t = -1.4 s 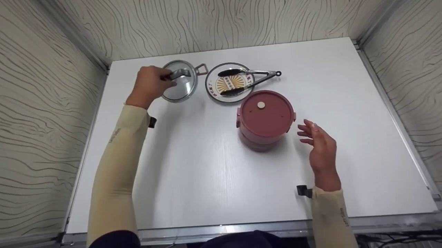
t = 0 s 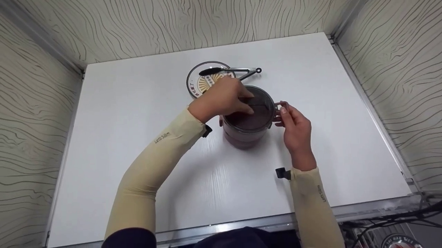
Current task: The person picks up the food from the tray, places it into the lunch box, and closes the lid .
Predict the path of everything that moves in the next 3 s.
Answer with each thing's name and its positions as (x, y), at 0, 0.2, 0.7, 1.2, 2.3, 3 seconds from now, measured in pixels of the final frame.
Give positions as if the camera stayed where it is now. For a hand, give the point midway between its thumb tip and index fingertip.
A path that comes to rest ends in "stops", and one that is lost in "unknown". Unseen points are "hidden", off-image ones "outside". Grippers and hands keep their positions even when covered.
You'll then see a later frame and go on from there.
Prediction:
left hand: (259, 112) (261, 111) (236, 106) (224, 115) (228, 118) unknown
right hand: (285, 112) (287, 109) (284, 114) (283, 116) (279, 127) unknown

